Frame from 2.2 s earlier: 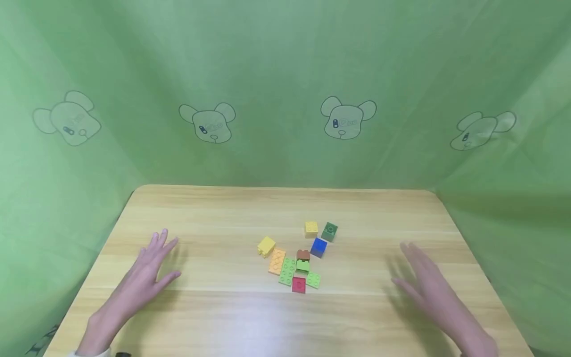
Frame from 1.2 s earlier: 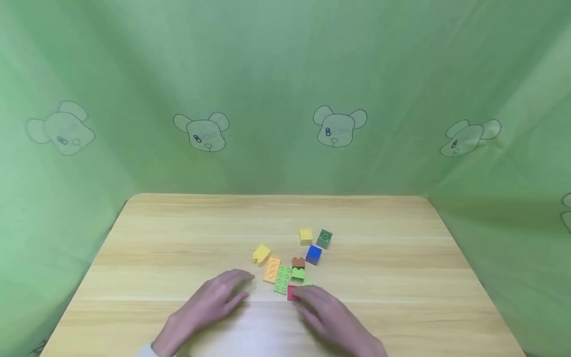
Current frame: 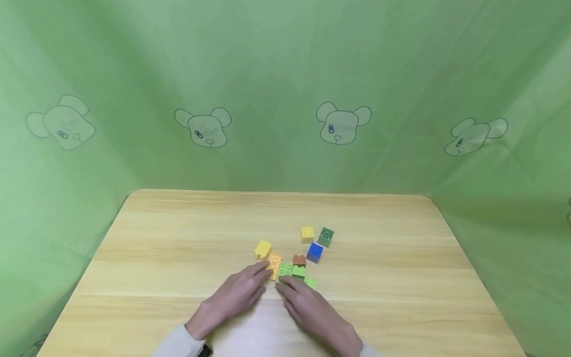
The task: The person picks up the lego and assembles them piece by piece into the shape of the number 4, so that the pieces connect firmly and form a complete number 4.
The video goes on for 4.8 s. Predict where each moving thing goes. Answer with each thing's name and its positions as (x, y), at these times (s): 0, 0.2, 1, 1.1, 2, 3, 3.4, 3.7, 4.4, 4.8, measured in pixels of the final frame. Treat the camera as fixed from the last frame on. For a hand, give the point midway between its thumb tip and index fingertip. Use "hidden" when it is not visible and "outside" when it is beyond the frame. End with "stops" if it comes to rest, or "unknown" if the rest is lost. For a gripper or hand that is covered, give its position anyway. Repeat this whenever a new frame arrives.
long orange lego plate: (275, 266) (277, 266) (274, 263) (275, 264) (270, 268) (260, 266) (257, 265) (268, 267) (281, 262) (283, 262)
long light green lego plate: (285, 271) (286, 271) (283, 279) (283, 278) (287, 290) (289, 292) (290, 289) (294, 280) (302, 258) (299, 255)
left hand: (283, 277) (285, 275) (286, 274) (285, 274) (277, 272) (269, 257) (272, 261) (273, 260) (286, 253) (288, 254)
right hand: (293, 290) (293, 289) (294, 297) (294, 297) (301, 292) (302, 291) (303, 288) (306, 280) (314, 255) (315, 250)

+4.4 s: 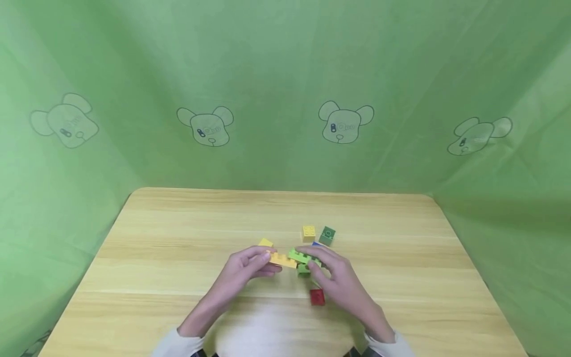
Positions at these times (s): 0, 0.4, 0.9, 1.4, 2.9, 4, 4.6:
long orange lego plate: (283, 261) (285, 262) (288, 265) (292, 269) (285, 275) (273, 267) (271, 267)
long light green lego plate: (303, 258) (301, 255) (302, 261) (304, 265) (302, 268) (291, 260) (290, 259)
left hand: (288, 252) (290, 254) (294, 256) (295, 261) (305, 269) (295, 262) (293, 263)
right hand: (315, 254) (316, 250) (307, 263) (309, 264) (311, 270) (334, 285) (328, 296)

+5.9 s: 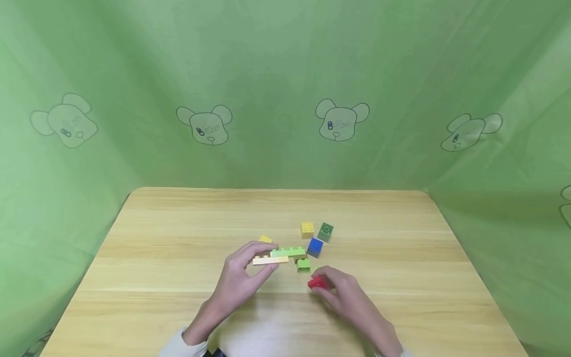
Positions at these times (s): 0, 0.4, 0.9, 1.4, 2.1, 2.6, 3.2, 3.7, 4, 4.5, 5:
long orange lego plate: (270, 260) (271, 261) (273, 262) (276, 264) (285, 266) (288, 269) (289, 270) (290, 269) (291, 265) (304, 257) (302, 256)
long light green lego plate: (288, 252) (289, 253) (291, 254) (295, 256) (303, 258) (306, 264) (308, 266) (309, 264) (310, 260) (323, 254) (321, 253)
small red lego plate: (317, 284) (316, 279) (318, 273) (317, 268) (315, 267) (316, 273) (317, 275) (318, 272) (320, 269) (332, 264) (331, 264)
left hand: (292, 255) (293, 256) (294, 257) (298, 259) (305, 262) (310, 265) (311, 265) (309, 264) (307, 260) (300, 257) (319, 281)
right hand: (325, 284) (326, 279) (327, 274) (330, 268) (328, 262) (323, 266) (323, 269) (324, 265) (327, 261) (338, 259) (338, 258)

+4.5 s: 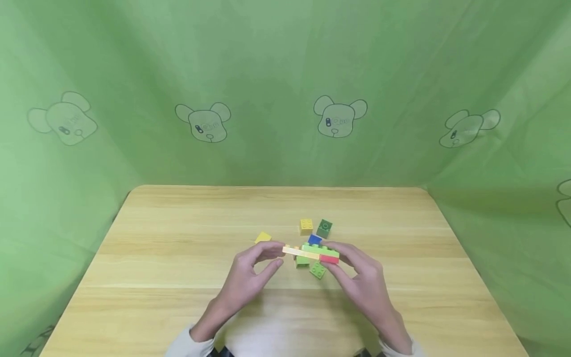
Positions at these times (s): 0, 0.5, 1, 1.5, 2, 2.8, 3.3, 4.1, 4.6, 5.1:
small light green lego plate: (318, 270) (318, 270) (318, 270) (318, 270) (318, 270) (319, 272) (315, 275) (309, 281) (299, 259) (294, 239)
left hand: (298, 253) (318, 277) (332, 287) (335, 283) (333, 278) (329, 271) (334, 280) (326, 279) (318, 259) (307, 232)

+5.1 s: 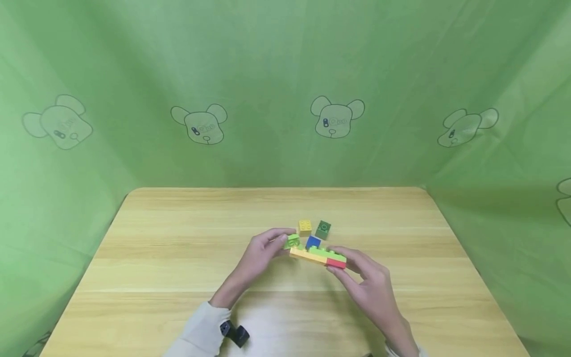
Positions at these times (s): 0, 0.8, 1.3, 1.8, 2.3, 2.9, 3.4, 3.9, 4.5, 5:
long orange lego plate: (309, 256) (311, 258) (308, 260) (305, 263) (298, 265) (298, 263) (293, 252) (279, 240) (273, 239) (273, 240)
long light green lego plate: (327, 254) (327, 255) (327, 257) (324, 260) (316, 262) (316, 259) (311, 248) (297, 233) (291, 232) (291, 234)
small red lego plate: (336, 264) (336, 264) (337, 265) (334, 269) (325, 270) (325, 267) (320, 257) (306, 240) (300, 238) (299, 239)
small light green lego plate: (292, 241) (299, 247) (299, 252) (295, 257) (289, 259) (288, 255) (284, 244) (270, 233) (263, 232) (263, 233)
left hand: (305, 233) (317, 246) (320, 257) (317, 259) (318, 264) (313, 259) (309, 248) (296, 236) (290, 234) (289, 235)
right hand: (342, 259) (342, 259) (343, 261) (340, 264) (334, 265) (336, 261) (339, 252) (343, 250) (338, 247) (328, 243)

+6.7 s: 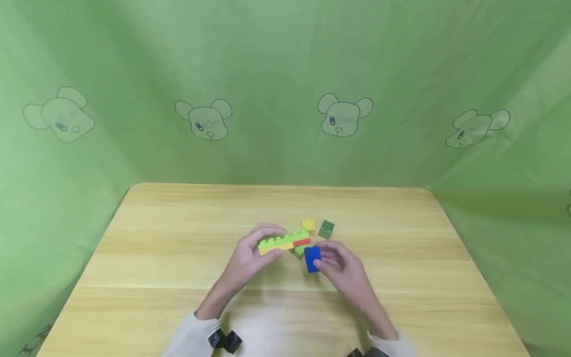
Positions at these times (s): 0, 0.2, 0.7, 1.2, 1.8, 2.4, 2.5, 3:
long orange lego plate: (277, 248) (279, 250) (289, 262) (282, 274) (282, 277) (278, 280) (275, 275) (262, 260)
long light green lego plate: (292, 237) (295, 240) (296, 250) (296, 253) (294, 253) (292, 255) (290, 253) (276, 238)
small red lego plate: (302, 242) (304, 245) (306, 253) (304, 259) (302, 259) (299, 261) (297, 260) (281, 245)
small light green lego plate: (267, 244) (269, 245) (273, 259) hidden hidden hidden hidden hidden
blue lego brick: (312, 259) (310, 262) (311, 265) (310, 267) (312, 266) (308, 269) (305, 268) (290, 255)
left hand: (298, 241) (300, 244) (309, 253) (310, 253) (311, 254) (308, 255) (306, 252) (291, 236)
right hand: (329, 253) (326, 253) (328, 251) (325, 257) (324, 258) (319, 260) (318, 260) (327, 251)

